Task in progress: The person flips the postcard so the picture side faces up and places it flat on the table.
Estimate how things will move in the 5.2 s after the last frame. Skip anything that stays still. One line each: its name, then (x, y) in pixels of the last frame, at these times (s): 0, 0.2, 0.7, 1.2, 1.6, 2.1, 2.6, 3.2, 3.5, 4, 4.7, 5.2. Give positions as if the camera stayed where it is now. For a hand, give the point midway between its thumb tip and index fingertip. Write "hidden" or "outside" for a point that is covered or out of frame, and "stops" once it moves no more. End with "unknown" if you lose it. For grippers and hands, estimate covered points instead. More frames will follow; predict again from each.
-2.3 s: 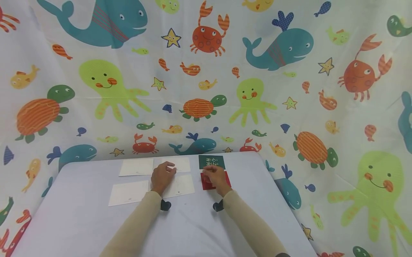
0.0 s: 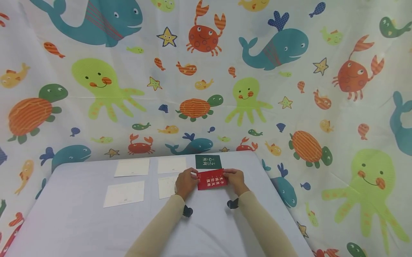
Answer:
red postcard with two columns of small white characters: (212, 179) (213, 178) (213, 176) (211, 173) (212, 168) (212, 170) (212, 171) (212, 172) (213, 172) (213, 169) (213, 169) (213, 173)

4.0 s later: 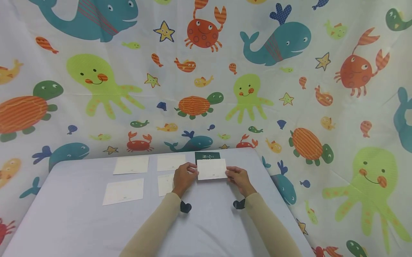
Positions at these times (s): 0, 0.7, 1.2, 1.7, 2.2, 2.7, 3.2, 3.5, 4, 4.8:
red postcard with two columns of small white characters: (212, 169) (212, 169) (212, 174) (211, 177) (211, 179) stops
left hand: (193, 170) (193, 169) (194, 173) (195, 178) (194, 179) (186, 177) (174, 180) (167, 181) (154, 183) (153, 186)
right hand: (223, 171) (224, 168) (223, 171) (222, 174) (219, 173) (208, 171) (197, 174) (193, 177) (188, 179) (184, 180)

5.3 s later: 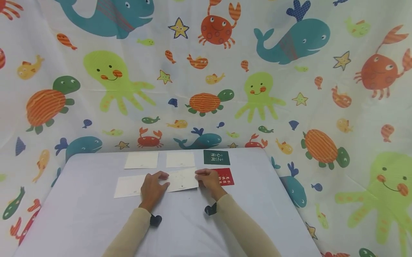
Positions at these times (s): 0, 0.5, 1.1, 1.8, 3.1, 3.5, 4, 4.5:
red postcard with four large white characters: (182, 180) (182, 178) (179, 177) (181, 172) (181, 179) stops
left hand: (163, 181) (161, 178) (157, 177) (158, 174) (159, 179) (158, 176) (161, 168) (162, 163)
right hand: (192, 175) (192, 174) (191, 174) (192, 173) (193, 176) (194, 174) (193, 168) (191, 163)

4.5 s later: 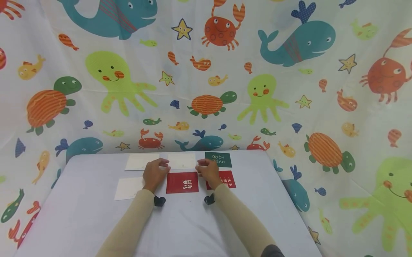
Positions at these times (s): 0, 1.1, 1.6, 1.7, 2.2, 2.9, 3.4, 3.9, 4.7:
left hand: (164, 165) (164, 163) (165, 163) (164, 163) (162, 161) (161, 157) (161, 156) (162, 159) (163, 166)

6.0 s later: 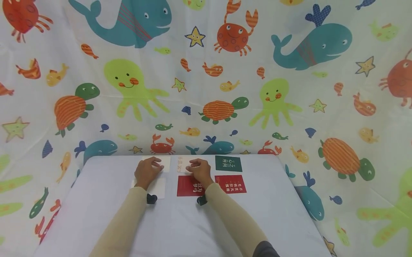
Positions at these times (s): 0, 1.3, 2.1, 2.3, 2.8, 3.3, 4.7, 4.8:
left hand: (156, 165) (135, 173) (132, 171) (134, 170) (136, 165) (139, 165) (140, 172) (140, 173)
right hand: (184, 165) (165, 173) (167, 172) (168, 172) (168, 168) (172, 163) (170, 169) (170, 169)

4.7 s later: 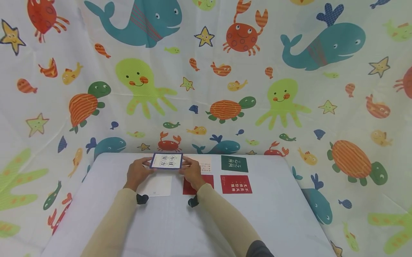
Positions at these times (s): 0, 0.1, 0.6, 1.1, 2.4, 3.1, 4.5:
left hand: (149, 165) (148, 166) (145, 168) (145, 168) (143, 172) (138, 181) (136, 187)
right hand: (176, 163) (176, 163) (175, 165) (175, 168) (173, 173) (169, 181) (167, 185)

